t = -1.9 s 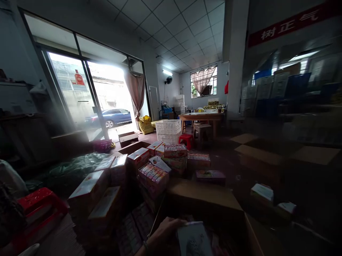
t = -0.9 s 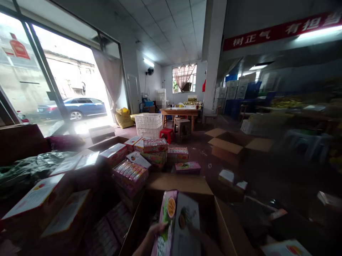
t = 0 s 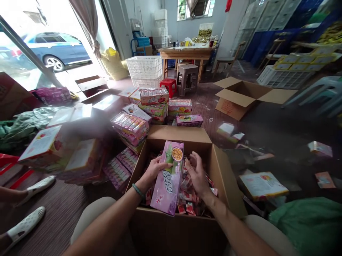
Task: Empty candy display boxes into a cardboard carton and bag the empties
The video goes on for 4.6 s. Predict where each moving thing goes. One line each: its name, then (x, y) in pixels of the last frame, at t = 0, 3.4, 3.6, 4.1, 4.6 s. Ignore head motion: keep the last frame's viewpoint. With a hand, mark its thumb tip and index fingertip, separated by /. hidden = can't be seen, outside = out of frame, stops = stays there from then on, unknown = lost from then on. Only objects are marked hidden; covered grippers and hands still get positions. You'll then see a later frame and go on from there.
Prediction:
purple passion fruit candy box: (168, 178) (176, 158) (183, 153) (182, 154) (180, 154)
left hand: (172, 166)/(173, 160) (153, 150)/(157, 154) (143, 145)/(153, 147) (148, 148)/(151, 143) unknown
right hand: (184, 163)/(184, 155) (189, 167)/(208, 153) (195, 170)/(209, 147) (201, 165)/(211, 142) (199, 169)/(215, 141)

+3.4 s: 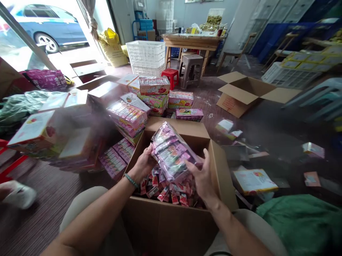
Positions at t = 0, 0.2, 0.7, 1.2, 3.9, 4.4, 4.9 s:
purple passion fruit candy box: (174, 151) (181, 147) (180, 147) (178, 147) hidden (290, 171) (290, 171)
purple passion fruit candy box: (112, 162) (112, 162) (112, 162) (112, 162) (115, 164) (123, 153) (173, 164)
left hand: (151, 142)/(154, 146) (140, 136)/(150, 139) (145, 139)/(149, 134) unknown
right hand: (186, 161)/(206, 148) (191, 164)/(208, 142) (198, 159)/(210, 137) (196, 163)/(215, 136) (188, 161)/(187, 160) (175, 161)/(174, 162) (192, 157)/(185, 152)

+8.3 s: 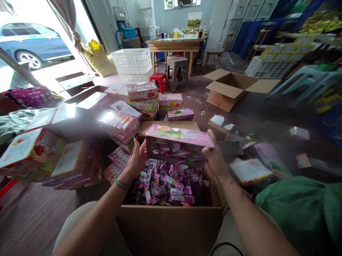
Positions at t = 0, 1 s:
purple passion fruit candy box: (178, 143) (224, 142)
left hand: (138, 139)/(153, 136) (115, 144)/(128, 147)
right hand: (205, 146)/(208, 130) (195, 155)/(207, 149)

